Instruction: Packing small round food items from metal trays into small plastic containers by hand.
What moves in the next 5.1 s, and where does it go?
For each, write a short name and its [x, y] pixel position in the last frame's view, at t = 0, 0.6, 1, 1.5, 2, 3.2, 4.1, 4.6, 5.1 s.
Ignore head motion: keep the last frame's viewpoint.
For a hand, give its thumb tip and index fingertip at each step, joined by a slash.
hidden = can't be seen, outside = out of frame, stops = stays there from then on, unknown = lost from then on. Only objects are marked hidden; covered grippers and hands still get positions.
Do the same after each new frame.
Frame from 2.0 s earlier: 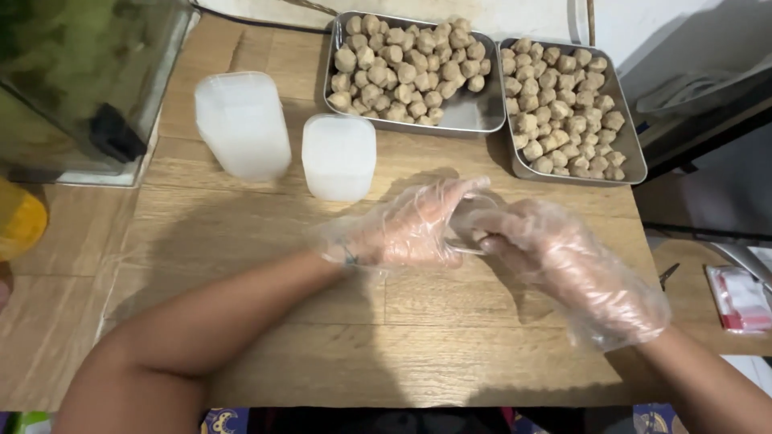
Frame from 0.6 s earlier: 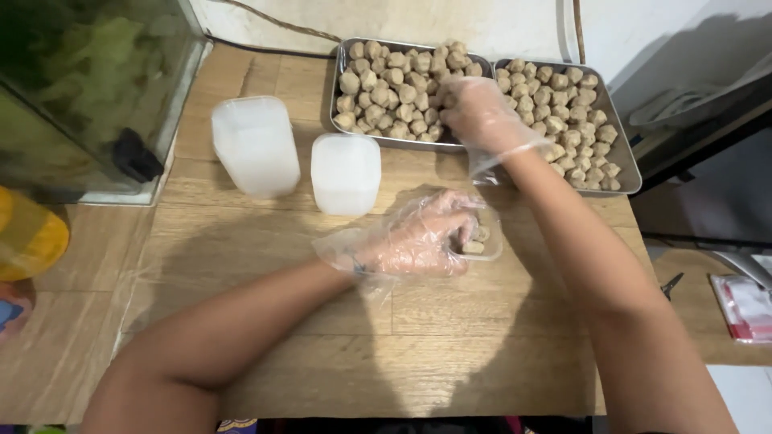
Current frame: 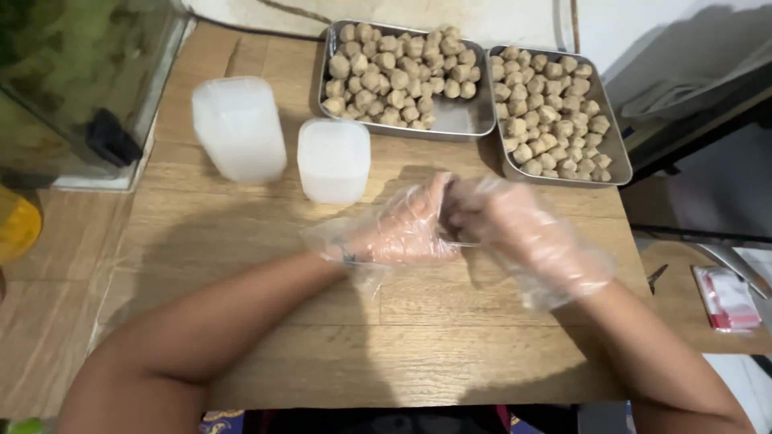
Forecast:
small clear plastic container: [461, 219] [458, 220] [459, 218] [460, 217] [457, 224] [455, 228] [565, 314] [565, 314] hidden
clear plastic lid: hidden hidden hidden [333, 145] [333, 145] [460, 214] [566, 309] [566, 309] hidden
pair of beige food balls: hidden hidden hidden hidden hidden hidden hidden [432, 95] [479, 111]
left hand: [482, 260]/[457, 217] [531, 220]/[537, 143] [454, 205]/[467, 186] [392, 244]/[448, 183] [326, 180]/[351, 63] [445, 195]/[448, 163] [487, 258]/[490, 216] [217, 133]/[206, 54] [244, 147]/[234, 121]
right hand: [451, 222]/[441, 218] [491, 212]/[487, 220] [476, 216]/[473, 230] [463, 204]/[449, 192] [434, 258]/[408, 208] [467, 247]/[457, 193] [430, 113]/[425, 111] [453, 107]/[441, 101] [470, 122]/[463, 109]

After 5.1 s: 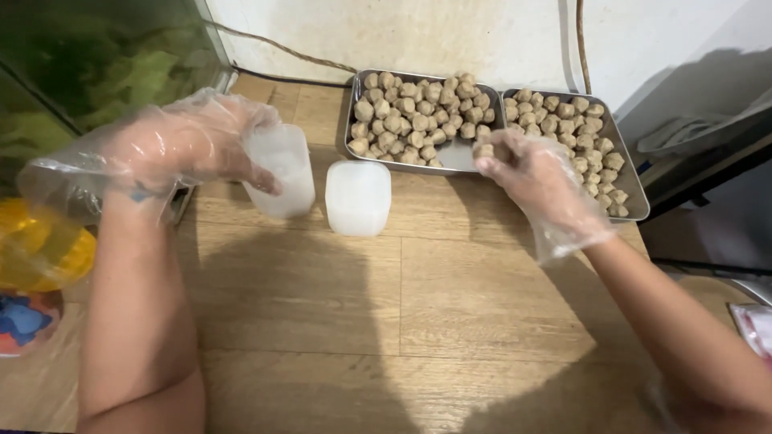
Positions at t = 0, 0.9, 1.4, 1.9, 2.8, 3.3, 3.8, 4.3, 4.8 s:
small clear plastic container: [276, 151] [458, 251] [485, 261] [479, 252] [467, 228] [459, 225] [460, 230] [470, 237] [470, 237]
clear plastic lid: hidden hidden hidden hidden [365, 188] [365, 188] [365, 188] [365, 188] [376, 175]
pair of beige food balls: [489, 152] [539, 213] [493, 266] [485, 252] [471, 230] [471, 235] [470, 240] [469, 246] [469, 246]
pair of beige food balls: hidden hidden hidden hidden [457, 131] [455, 216] [459, 227] [466, 227] [466, 227]
left hand: [275, 187]/[267, 163] [406, 292]/[479, 229] [473, 304]/[493, 227] [466, 271]/[446, 252] [476, 264]/[466, 187] [496, 274]/[400, 243] [461, 243]/[458, 195] [359, 226]/[392, 166] [370, 211]/[399, 135]
right hand: [480, 162]/[474, 150] [540, 220]/[530, 216] [493, 260]/[479, 241] [522, 316]/[495, 234] [459, 150]/[464, 142] [462, 224]/[451, 231] [448, 241]/[437, 252] [500, 195]/[488, 188] [497, 197]/[492, 193]

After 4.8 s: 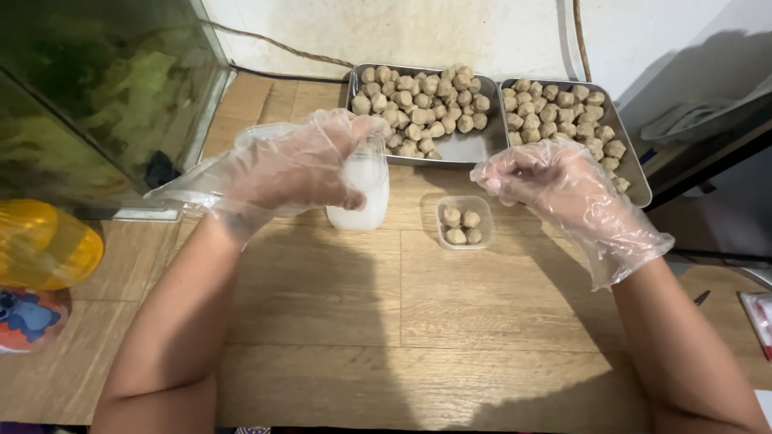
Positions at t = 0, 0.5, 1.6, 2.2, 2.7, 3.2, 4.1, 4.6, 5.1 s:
small clear plastic container: hidden hidden [266, 153] [268, 151] [270, 150] [269, 131] [472, 248] [479, 254] [475, 242]
clear plastic lid: [362, 166] [466, 179] [583, 330] hidden hidden hidden hidden hidden hidden
pair of beige food balls: hidden hidden hidden [456, 129] [476, 141] [488, 185] [477, 243] [478, 254] [475, 243]
left hand: [362, 204]/[390, 128] [487, 225]/[477, 143] [507, 292]/[513, 255] [333, 170]/[341, 125] [263, 190]/[254, 163] [259, 183]/[261, 121] [488, 284]/[467, 245] [464, 295]/[482, 220] [469, 283]/[479, 220]
right hand: [489, 187]/[484, 184] [468, 232]/[456, 137] [469, 147]/[469, 124] [463, 166]/[477, 158] [474, 158]/[466, 145] [480, 205]/[478, 183] [499, 267]/[495, 274] [483, 185]/[481, 183] [446, 153]/[444, 139]

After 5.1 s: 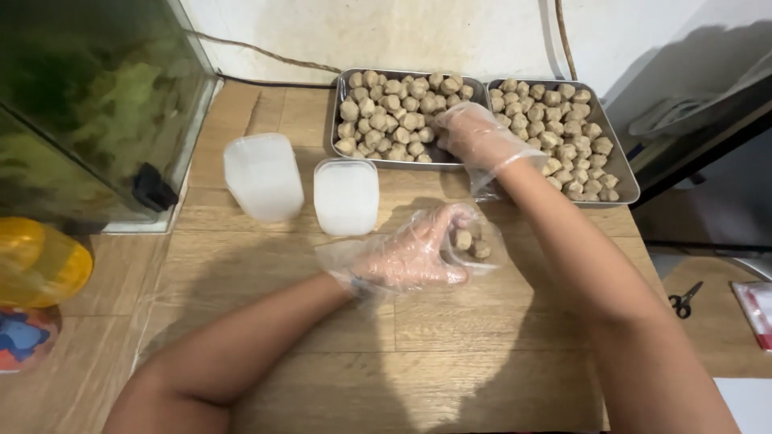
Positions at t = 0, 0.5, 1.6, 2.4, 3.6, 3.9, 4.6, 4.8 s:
small clear plastic container: [472, 242] [457, 226] [464, 222] [464, 222] [473, 233] [574, 313] [574, 313] hidden
clear plastic lid: [346, 186] [346, 186] hidden [460, 173] [473, 225] [575, 308] [575, 308] hidden
pair of beige food balls: [442, 130] [455, 221] [458, 215] hidden hidden hidden hidden hidden
pair of beige food balls: hidden hidden hidden hidden hidden hidden [439, 132] [468, 123]
left hand: [467, 283]/[475, 220] [462, 261]/[452, 206] [410, 220]/[419, 182] [476, 230]/[471, 136] [486, 250]/[483, 233] [507, 294]/[500, 277] [277, 173]/[274, 107] [281, 202]/[280, 115]
right hand: [440, 154]/[438, 140] [458, 253]/[459, 235] [494, 191]/[487, 200] [444, 235]/[442, 122] [462, 232]/[447, 172] [450, 150]/[443, 134] [445, 147]/[431, 140] [460, 137]/[457, 129]

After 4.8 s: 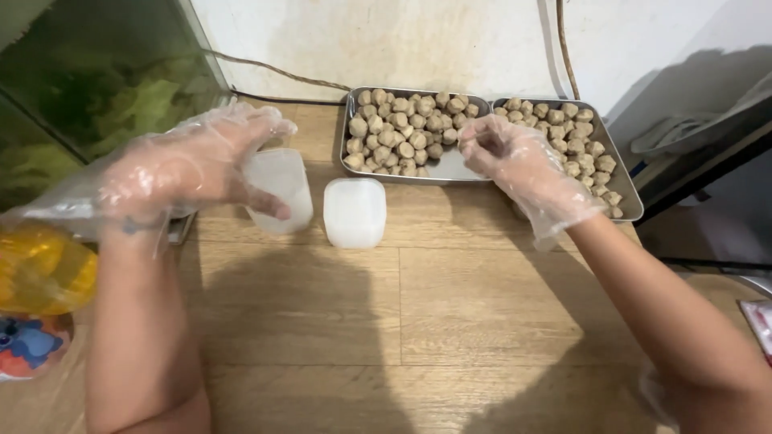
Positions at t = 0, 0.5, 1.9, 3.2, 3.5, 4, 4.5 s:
small clear plastic container: [274, 175] [275, 171] [274, 155] [466, 249] [468, 246] stops
pair of beige food balls: [470, 142] [489, 198] [492, 206] [468, 249] [469, 252] [467, 247] [469, 246]
pair of beige food balls: hidden hidden hidden hidden hidden [446, 132] [463, 206]
left hand: [289, 216]/[290, 133] [281, 207]/[280, 168] [275, 197]/[281, 142] [474, 266]/[466, 248] [464, 273]/[468, 215] [461, 274]/[465, 214] [459, 266]/[464, 209]
right hand: [463, 155]/[460, 148] [488, 209]/[488, 200] [494, 219]/[489, 207] [485, 245]/[464, 225] [468, 221]/[454, 203] [451, 163]/[455, 150] [475, 228]/[461, 215]

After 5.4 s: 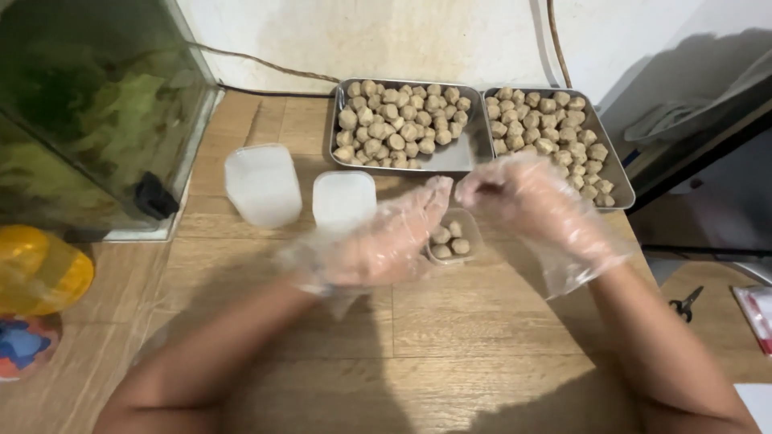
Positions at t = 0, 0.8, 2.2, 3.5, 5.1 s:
small clear plastic container: hidden hidden [264, 172] [269, 170] [455, 234]
clear plastic lid: [344, 197] [354, 190] [464, 240] hidden hidden
pair of beige food balls: hidden hidden hidden [480, 136] [461, 230]
left hand: [433, 248]/[462, 216] [367, 245]/[371, 177] [460, 255]/[449, 226] [263, 212]/[273, 147] [457, 266]/[460, 194]
right hand: [471, 204]/[454, 212] [484, 201]/[471, 187] [464, 238]/[447, 198] [476, 147]/[469, 138] [491, 217]/[496, 216]

